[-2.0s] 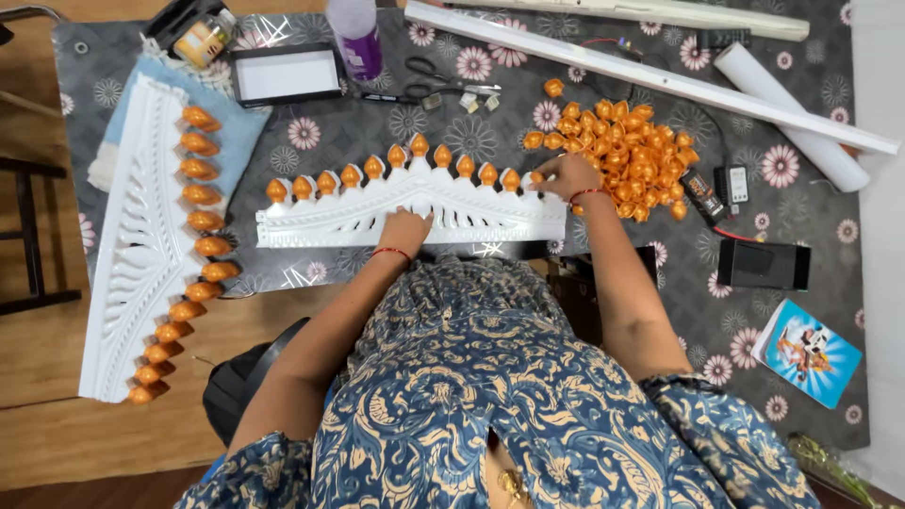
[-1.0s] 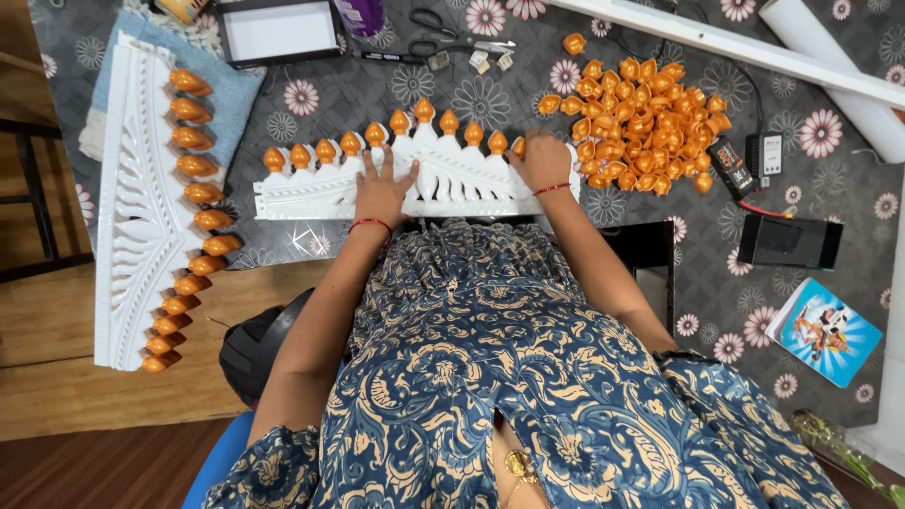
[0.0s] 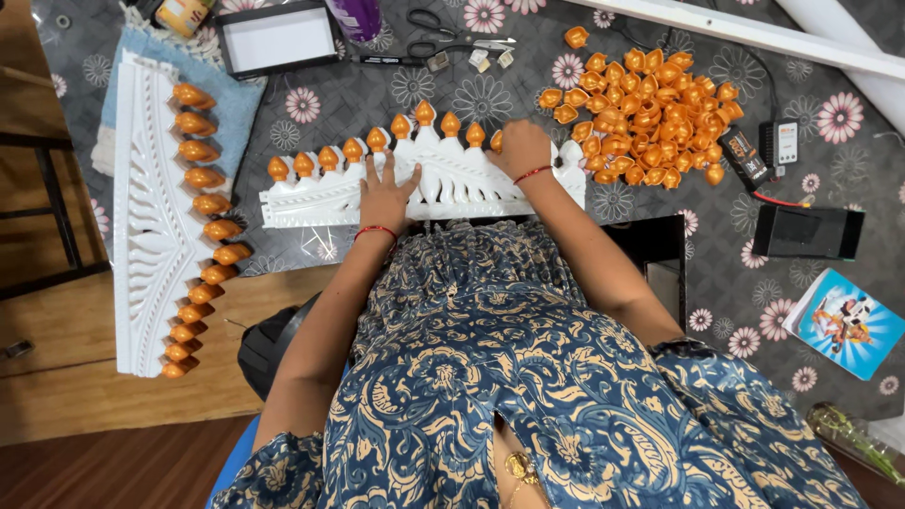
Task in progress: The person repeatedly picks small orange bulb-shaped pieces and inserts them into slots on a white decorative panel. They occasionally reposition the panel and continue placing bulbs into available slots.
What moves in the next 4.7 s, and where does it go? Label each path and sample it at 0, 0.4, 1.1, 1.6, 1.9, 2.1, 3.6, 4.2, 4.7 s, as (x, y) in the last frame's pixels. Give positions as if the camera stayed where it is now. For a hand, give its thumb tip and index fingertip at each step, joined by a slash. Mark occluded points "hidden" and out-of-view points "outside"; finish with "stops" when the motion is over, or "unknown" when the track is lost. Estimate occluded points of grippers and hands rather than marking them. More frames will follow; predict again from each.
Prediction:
orange bulb piece: (498, 140) (500, 135) (544, 97) hidden hidden hidden hidden hidden hidden
orange bulb piece: (475, 134) (475, 134) (475, 134) (459, 132) (455, 128) (459, 128) (456, 137) (480, 119) (418, 153)
orange bulb piece: (277, 168) (277, 168) (277, 168) (270, 165) (264, 161) (266, 164) hidden (280, 159) (412, 142)
left hand: (401, 196)/(421, 166) (399, 188)/(422, 161) (379, 190)/(360, 161) (280, 168)/(253, 166) (273, 163)/(255, 165) (276, 171)/(258, 172) (287, 169)/(270, 150) (285, 164)/(269, 146) (409, 177)/(393, 114)
right hand: (487, 153)/(511, 140) (489, 144)/(512, 136) (529, 104)/(543, 93) (447, 144)/(471, 108) (440, 134)/(459, 124) (444, 135)/(462, 129) (447, 145)/(463, 127) (467, 128)/(473, 113) (432, 112)/(405, 124)

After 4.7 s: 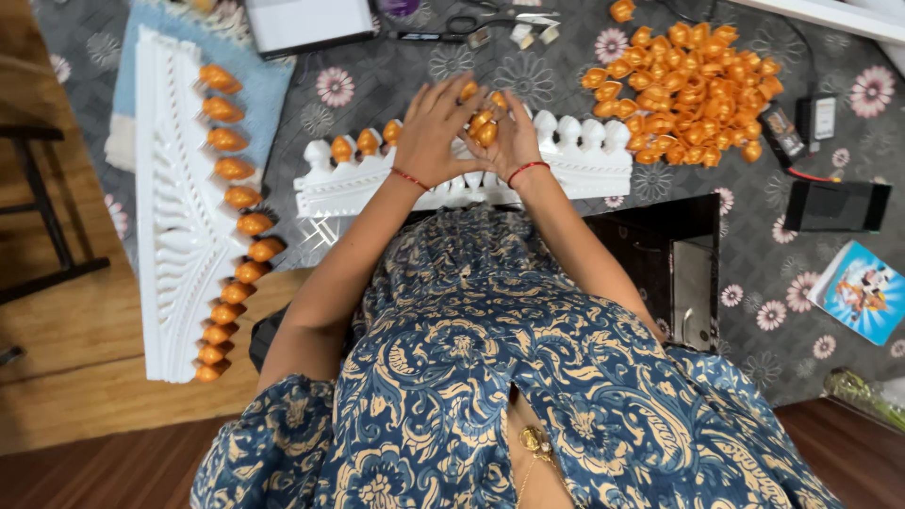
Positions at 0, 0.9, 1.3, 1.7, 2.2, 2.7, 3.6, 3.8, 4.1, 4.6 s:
orange bulb piece: (341, 148) hidden hidden hidden (357, 148) (355, 144) (355, 147) (360, 152) (352, 141) (507, 137)
orange bulb piece: (368, 141) (375, 138) (379, 137) (377, 111) hidden hidden hidden hidden hidden hidden
orange bulb piece: (498, 100) (498, 100) (500, 100) (499, 100) (508, 97) (507, 99) (501, 103) (503, 105) (507, 110) (515, 107)
left hand: (493, 160)/(482, 93) (389, 141)/(370, 131) (392, 143)/(374, 135) (388, 122)/(381, 101) (375, 154)/(342, 144) (373, 147)/(347, 143) (370, 158)/(342, 148) (372, 162)/(348, 152) (372, 146)/(339, 144) (524, 173)/(512, 116)
right hand: (509, 90)/(476, 103) (487, 120)/(505, 106) (486, 111)/(508, 96) (492, 108)/(511, 91) (493, 106)/(512, 99) (496, 111)/(514, 98) (492, 109)/(513, 88) (495, 110)/(512, 88) (498, 121)/(521, 101) (526, 107)/(499, 108)

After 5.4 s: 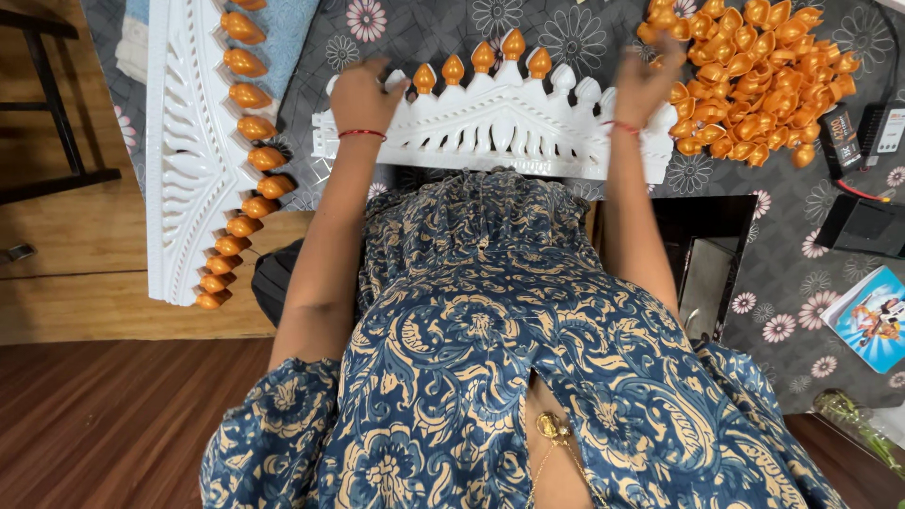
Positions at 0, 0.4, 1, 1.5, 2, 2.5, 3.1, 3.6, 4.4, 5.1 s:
orange bulb piece: (424, 79) (434, 79) (511, 86) (580, 92) (683, 84) hidden hidden hidden hidden hidden
orange bulb piece: (452, 69) (452, 69) (452, 69) (456, 71) (459, 73) (455, 68) (450, 59) (548, 101) hidden hidden
left hand: (405, 82)/(390, 60) (446, 83)/(425, 67) (439, 55)/(409, 38) (489, 63)/(467, 49) (481, 82)/(454, 62) (476, 78)/(450, 64) (472, 77)/(462, 54) (556, 74)/(544, 53) (516, 72)/(493, 54) (511, 71)/(485, 54)
right hand: (636, 33)/(668, 13) (453, 142)/(442, 103) (455, 153)/(444, 109) (598, 55)/(584, 51) (715, 82)/(698, 65) (491, 129)/(512, 74) (497, 116)/(516, 75) (580, 71)/(545, 75) (596, 92)/(615, 64) (481, 135)/(497, 86)

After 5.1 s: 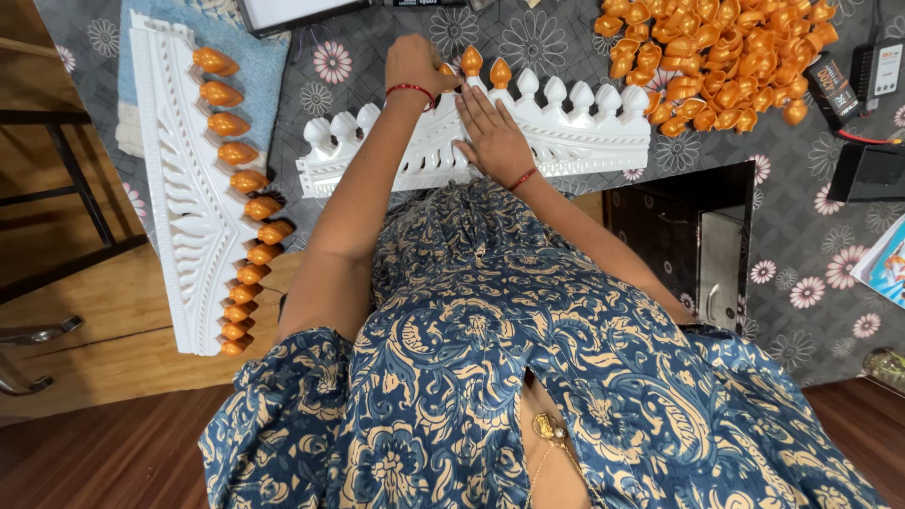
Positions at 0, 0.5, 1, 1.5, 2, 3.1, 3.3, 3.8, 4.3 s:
orange bulb piece: (447, 71) (452, 67) (459, 70) (447, 66) (526, 80) hidden hidden hidden hidden
left hand: (467, 79)/(441, 67) (472, 74)/(445, 64) (471, 74)/(449, 59) (469, 77)/(452, 56) (539, 102)/(528, 56) (486, 71)/(465, 52) (484, 76)/(459, 50) (476, 78)/(457, 56) (475, 81)/(459, 56)
right hand: (453, 142)/(459, 95) (458, 139)/(463, 92) (458, 137)/(462, 93) (459, 137)/(464, 92) (549, 67)/(512, 67) (468, 117)/(484, 88) (462, 119)/(479, 96) (456, 101)/(472, 92) (455, 99)/(470, 88)

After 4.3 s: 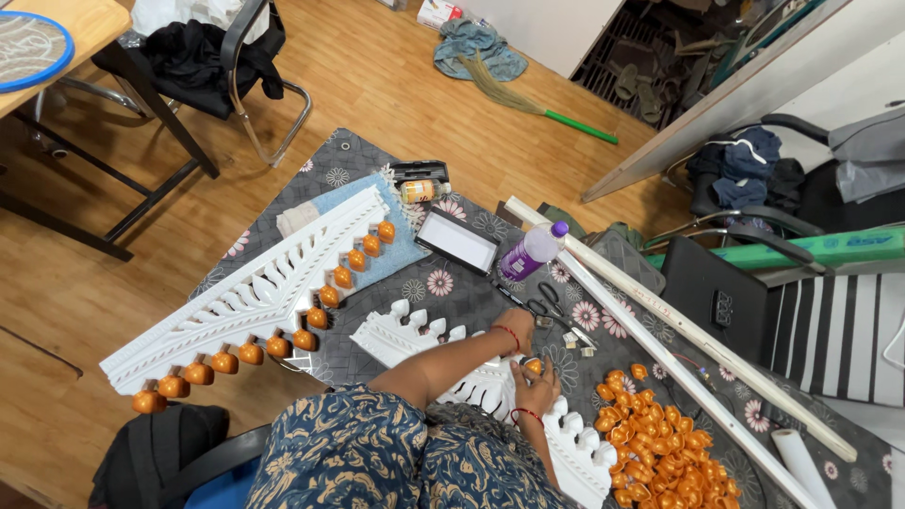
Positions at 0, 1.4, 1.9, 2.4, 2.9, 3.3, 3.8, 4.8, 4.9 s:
white decorative panel: (484, 390) (484, 390) (484, 390) (484, 390) (484, 390) (484, 390) (484, 390) (507, 399) (502, 408)
orange bulb piece: (533, 368) (533, 368) (533, 368) (545, 372) (558, 367) (561, 363) (560, 365) hidden hidden
left hand: (530, 359)/(528, 340) (543, 379)/(549, 371) (529, 360)/(539, 325) (516, 414)/(552, 346) (516, 418)/(544, 358) (517, 419)/(541, 378) stops
right hand: (509, 359)/(519, 361) (653, 430)/(650, 426) (639, 413)/(656, 408) (543, 372)/(556, 366) (550, 367)/(566, 366) (555, 361)/(566, 363) (547, 364)/(565, 367) (659, 450)/(657, 438) (658, 470)/(664, 455)

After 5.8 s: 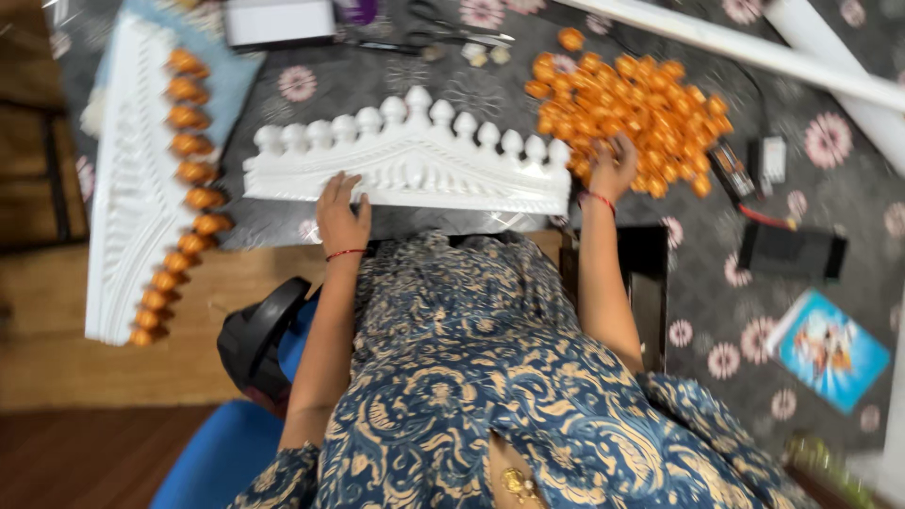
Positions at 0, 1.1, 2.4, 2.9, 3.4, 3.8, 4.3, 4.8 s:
white decorative panel: (410, 164) (364, 160) (408, 189) (408, 189) hidden hidden hidden hidden
white panel with orange bulbs: (141, 187) (133, 183) (72, 202) (347, 155) (412, 167) (401, 170) stops
left hand: (363, 194)/(357, 176) (170, 197)/(84, 178) outside (316, 198)/(302, 179) (385, 199)/(383, 206) (375, 203)/(345, 213) (404, 195)/(304, 167) (394, 200)/(298, 173)
right hand: (607, 136)/(623, 123) (519, 131)/(534, 115) (436, 185)/(434, 171) (530, 162)/(543, 151) (550, 210)/(570, 200) (549, 197)/(575, 178) (553, 165)/(578, 151) (547, 167)/(560, 159)

